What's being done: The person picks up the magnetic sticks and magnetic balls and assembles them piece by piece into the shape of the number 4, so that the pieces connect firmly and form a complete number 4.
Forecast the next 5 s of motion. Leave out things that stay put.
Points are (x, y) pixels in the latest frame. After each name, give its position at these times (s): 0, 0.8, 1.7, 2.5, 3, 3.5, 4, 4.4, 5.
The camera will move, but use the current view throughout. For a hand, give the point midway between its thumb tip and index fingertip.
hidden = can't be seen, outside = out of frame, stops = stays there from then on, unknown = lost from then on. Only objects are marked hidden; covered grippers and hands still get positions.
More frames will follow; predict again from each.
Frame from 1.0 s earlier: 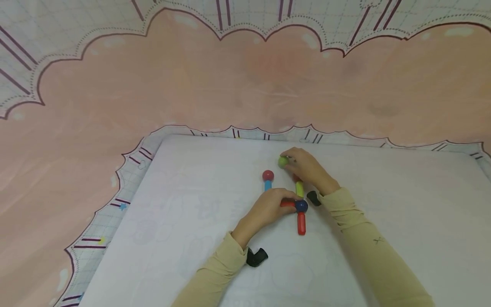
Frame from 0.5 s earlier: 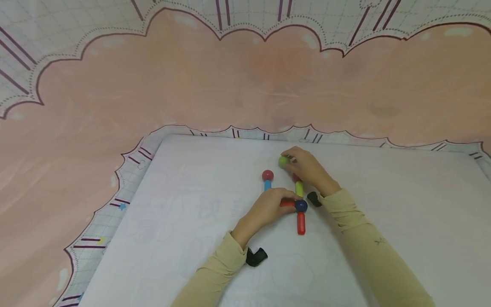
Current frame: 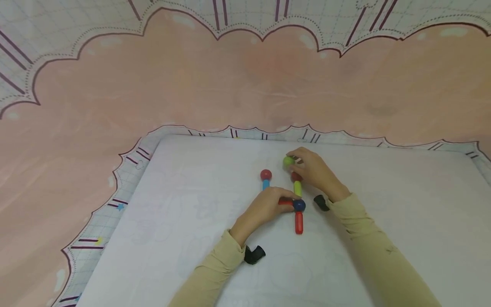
green magnetic ball: (288, 162) (299, 172) (311, 186) (312, 202) (307, 214) (304, 224) (302, 232) stops
right hand: (283, 162) (294, 172) (305, 188) (306, 205) (302, 217) (298, 227) (295, 234) stops

